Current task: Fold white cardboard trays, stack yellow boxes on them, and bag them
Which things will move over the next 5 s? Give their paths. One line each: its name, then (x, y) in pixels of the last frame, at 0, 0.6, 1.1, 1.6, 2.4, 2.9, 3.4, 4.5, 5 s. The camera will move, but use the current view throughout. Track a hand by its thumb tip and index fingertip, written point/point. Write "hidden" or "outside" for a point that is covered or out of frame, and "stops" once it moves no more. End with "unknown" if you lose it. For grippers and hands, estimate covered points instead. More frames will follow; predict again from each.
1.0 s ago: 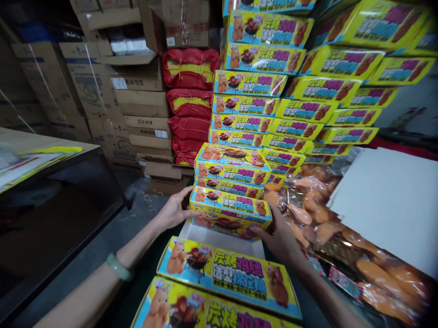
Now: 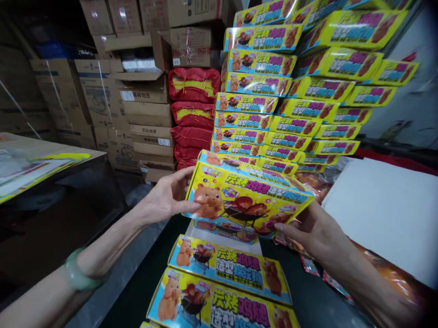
yellow marshmallow box: (246, 196) (234, 211) (231, 225) (230, 227) (226, 234) hidden hidden (219, 224) (219, 224)
yellow marshmallow box: (229, 190) (229, 190) (229, 190) (222, 179) (248, 185) (230, 211) (234, 209) (220, 226) (225, 227)
left hand: (204, 206)/(204, 168) (200, 224)/(203, 198) (195, 227)/(201, 206) (193, 231)/(200, 212) (207, 227)/(209, 211) (200, 208)/(208, 211) (191, 232)/(191, 229) (211, 224)/(201, 210) (229, 215)/(228, 195)

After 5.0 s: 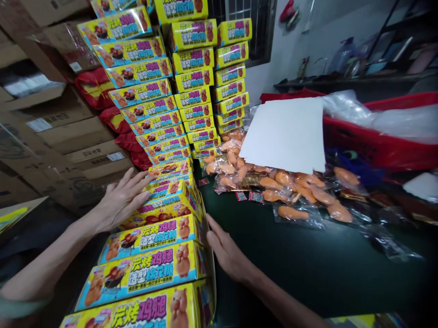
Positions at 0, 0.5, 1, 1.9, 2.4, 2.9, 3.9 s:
yellow marshmallow box: (161, 203) (165, 201) (162, 203) (152, 223) stops
white cardboard tray: (211, 269) (210, 269) (202, 252) (197, 273) (195, 252) hidden hidden
left hand: (147, 193)/(153, 179) (156, 199)/(164, 183) (158, 200)/(166, 184) (170, 261)/(183, 206) (127, 182)/(134, 172) (142, 222)/(140, 195) (57, 274)/(94, 235)
right hand: (205, 233)/(202, 215) (202, 238)/(199, 218) (204, 243)/(199, 231) (194, 277)/(186, 249) (249, 161)/(238, 160) (180, 181)/(186, 171) (147, 235)/(161, 205)

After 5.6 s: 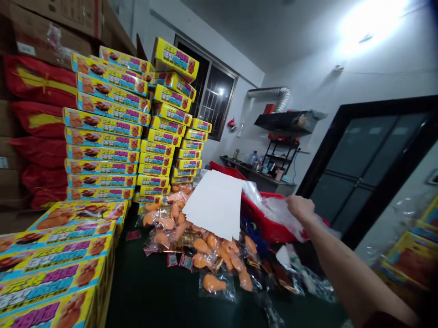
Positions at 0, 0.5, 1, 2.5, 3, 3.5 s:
clear plastic bag: hidden (279, 211) (286, 196) hidden hidden hidden

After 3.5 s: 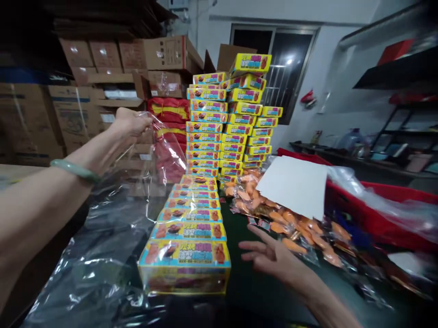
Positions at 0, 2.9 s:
right hand: (257, 253)/(239, 235) outside

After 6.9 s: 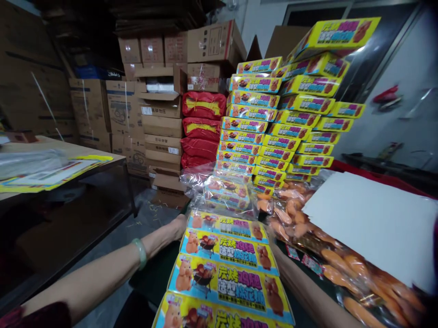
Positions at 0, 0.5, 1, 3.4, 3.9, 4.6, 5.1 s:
yellow marshmallow box: hidden hidden (231, 227) hidden hidden (232, 163) (232, 163)
clear plastic bag: hidden hidden (228, 240) hidden hidden (226, 200) (227, 178)

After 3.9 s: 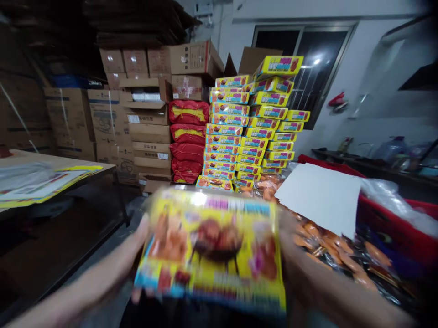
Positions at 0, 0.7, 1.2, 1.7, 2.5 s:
yellow marshmallow box: hidden (215, 160) (215, 160) (215, 160) (174, 149)
white cardboard tray: hidden (210, 205) (210, 205) (210, 205) (136, 195)
clear plastic bag: hidden (213, 190) (212, 173) (212, 185) (166, 172)

